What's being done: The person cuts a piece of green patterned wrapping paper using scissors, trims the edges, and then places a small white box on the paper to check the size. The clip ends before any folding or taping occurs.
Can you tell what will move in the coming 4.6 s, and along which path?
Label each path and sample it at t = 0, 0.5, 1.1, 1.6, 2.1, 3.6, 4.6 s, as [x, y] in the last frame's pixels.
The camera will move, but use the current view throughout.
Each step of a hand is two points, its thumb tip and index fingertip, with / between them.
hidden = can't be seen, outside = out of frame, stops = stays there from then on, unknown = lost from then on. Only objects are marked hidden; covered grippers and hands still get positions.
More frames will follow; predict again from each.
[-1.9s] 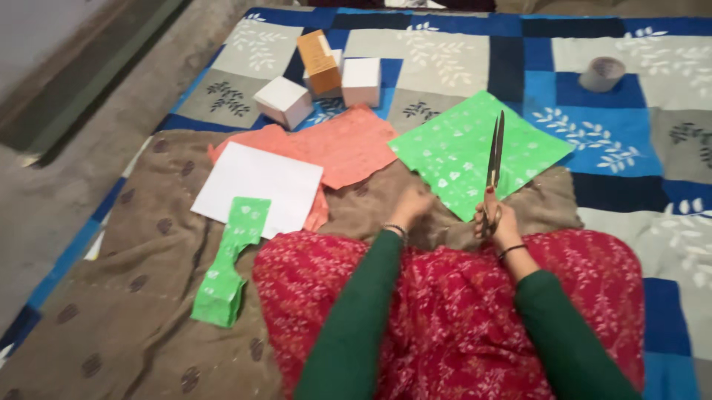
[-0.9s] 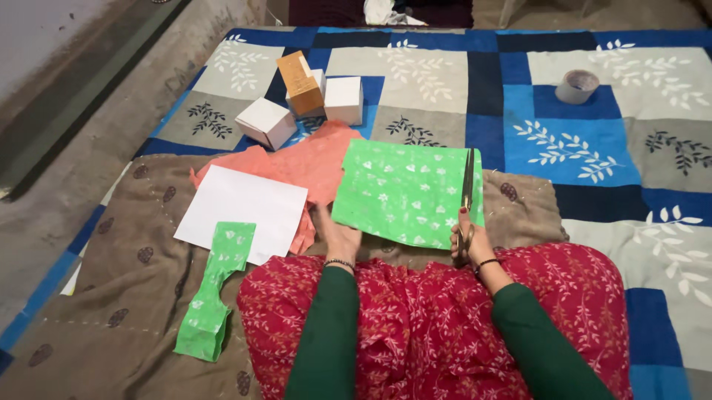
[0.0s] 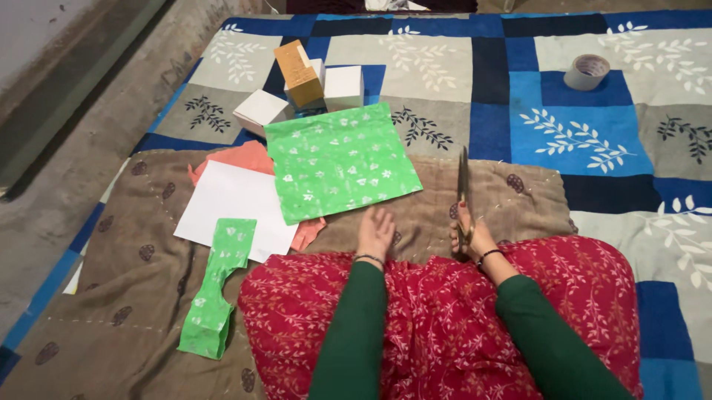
large brass-handled scissors: [462, 204] [436, 219] [426, 231] [428, 231] stops
left hand: [368, 207]/[373, 204] [381, 192]/[387, 188] [410, 204]/[411, 203] [415, 203]/[412, 204] stops
right hand: [463, 207]/[454, 228] [444, 224]/[434, 252] [436, 245]/[425, 262] [436, 243]/[426, 266] [435, 240]/[426, 269] stops

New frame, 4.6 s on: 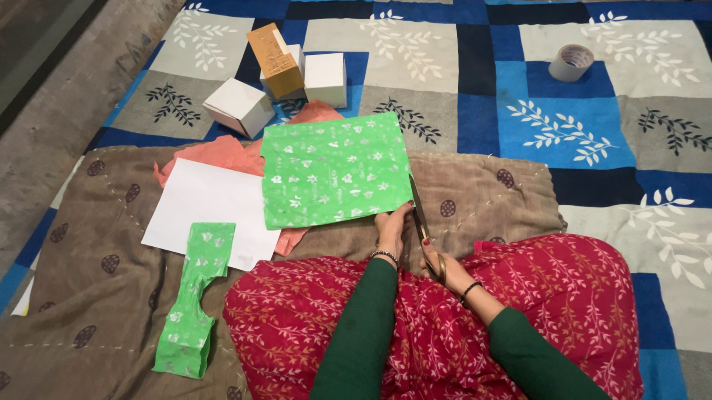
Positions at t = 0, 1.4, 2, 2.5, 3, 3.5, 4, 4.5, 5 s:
green patterned wrapping paper sheet: [335, 170] [335, 171] [337, 171] [345, 178] [347, 177] [352, 178] stops
left hand: [411, 204]/[405, 203] [412, 205]/[406, 205] [412, 206]/[408, 205] [417, 218]/[415, 216] [419, 218]/[417, 217] [422, 220]/[423, 218] stops
right hand: [427, 245]/[423, 269] [425, 245]/[424, 270] [428, 240]/[423, 267] [430, 231]/[421, 258] [433, 231]/[421, 256] [434, 229]/[423, 254] [435, 228]/[424, 254] stops

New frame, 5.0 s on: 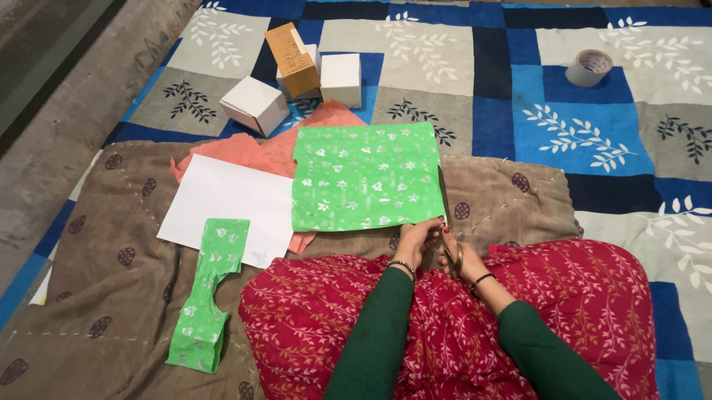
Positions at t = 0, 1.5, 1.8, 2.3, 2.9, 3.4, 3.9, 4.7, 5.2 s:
green patterned wrapping paper sheet: [368, 177] [370, 178] [372, 179] [378, 178] [388, 175] stops
large brass-handled scissors: [447, 222] [449, 220] [451, 212] [456, 205] [463, 201] [467, 200] [469, 200] [469, 203] [467, 209]
left hand: [437, 219]/[440, 222] [439, 219]/[439, 225] [438, 221]/[440, 224] [441, 222]/[443, 225] [448, 224]/[448, 225] stops
right hand: [448, 234]/[442, 254] [450, 227]/[442, 248] [453, 216]/[442, 237] [458, 208]/[445, 233] [470, 198]/[445, 226] [471, 198]/[447, 225] [476, 197]/[446, 220] [467, 202]/[453, 223] [464, 207]/[456, 230]

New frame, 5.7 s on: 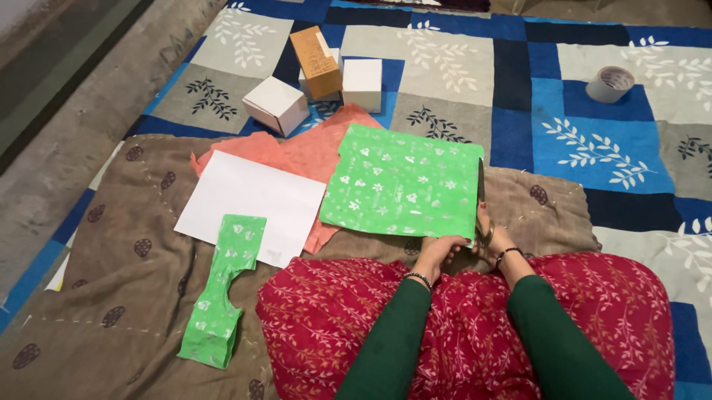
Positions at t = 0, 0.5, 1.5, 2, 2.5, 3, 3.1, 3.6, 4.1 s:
green patterned wrapping paper sheet: [404, 183] [405, 185] [403, 199] [373, 184] [376, 186] [402, 201] [403, 199] [435, 200] [467, 200]
large brass-handled scissors: [481, 207] [482, 208] [483, 207] [541, 224] [526, 240] [549, 263] stops
left hand: [465, 239]/[461, 240] [465, 242]/[460, 244] [463, 261]/[459, 264] [423, 229]/[425, 227] [418, 219]/[422, 232] [448, 264]/[441, 269] [434, 250]/[425, 262] [364, 215]/[356, 210] [409, 235]/[408, 234]
right hand: [484, 204]/[469, 229] [482, 200]/[471, 225] [476, 198]/[473, 221] [502, 201]/[490, 219] [477, 233]/[487, 229] [467, 225]/[465, 226] [468, 225]/[468, 226] [500, 223]/[514, 206] [447, 240]/[453, 229]

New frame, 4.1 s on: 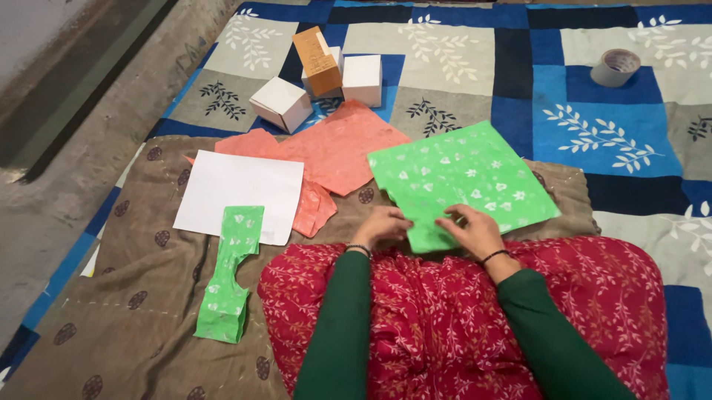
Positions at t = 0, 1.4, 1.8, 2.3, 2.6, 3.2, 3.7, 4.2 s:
green patterned wrapping paper sheet: [461, 183] [481, 177] [481, 173] [473, 161] [434, 155] [426, 165] [428, 169] [420, 161]
large brass-handled scissors: [494, 218] [494, 218] [494, 218] [494, 218] [494, 218] [494, 218] [494, 218] [506, 198]
left hand: [407, 221]/[406, 220] [407, 207]/[387, 186] [416, 198]/[383, 179] [405, 177]/[400, 173] [367, 180]/[362, 177] [453, 210]/[441, 212] [451, 207]/[452, 214] [440, 185]/[444, 182]
right hand: [440, 222]/[447, 212] [448, 235]/[455, 221] [445, 228]/[457, 217] [485, 214]/[485, 190] [495, 202]/[505, 192] [477, 213]/[485, 203] [484, 208]/[494, 208] [473, 234]/[487, 225]

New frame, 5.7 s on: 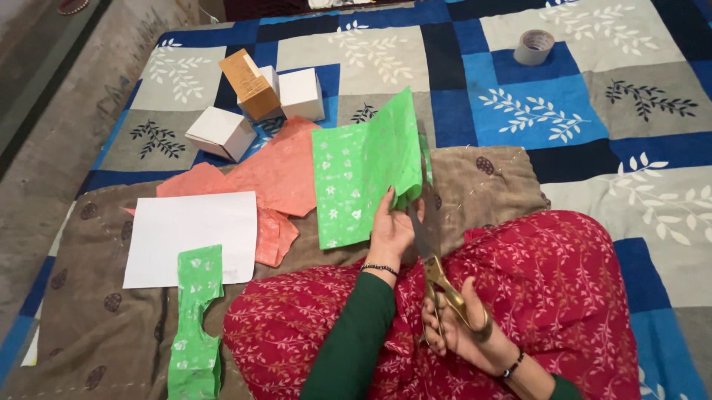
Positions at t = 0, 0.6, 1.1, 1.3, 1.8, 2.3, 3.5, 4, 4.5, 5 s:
green patterned wrapping paper sheet: [369, 176] [377, 194] [378, 193] [382, 194] [387, 193] [387, 191] [384, 191] [390, 194] [399, 190] [398, 187]
large brass-handled scissors: [432, 262] [455, 266] [459, 273] [460, 274] [463, 275] [459, 269] [451, 271] [450, 259] [458, 236] [461, 220]
left hand: [390, 190]/[401, 186] [413, 213]/[427, 212] [419, 217]/[430, 214] [422, 218]/[434, 221] [425, 223]/[436, 222] [427, 227]/[434, 226] [419, 231]/[425, 223] [426, 236]/[434, 233] [436, 242]/[446, 257] [433, 244]/[448, 245]
right hand: [472, 275]/[429, 309] [476, 285]/[435, 307] [477, 290]/[439, 314] [477, 291]/[440, 315] [480, 291]/[447, 313] [476, 283]/[446, 305] [478, 281]/[447, 309] [473, 268]/[444, 292] [477, 239]/[446, 265] [479, 224]/[449, 252]

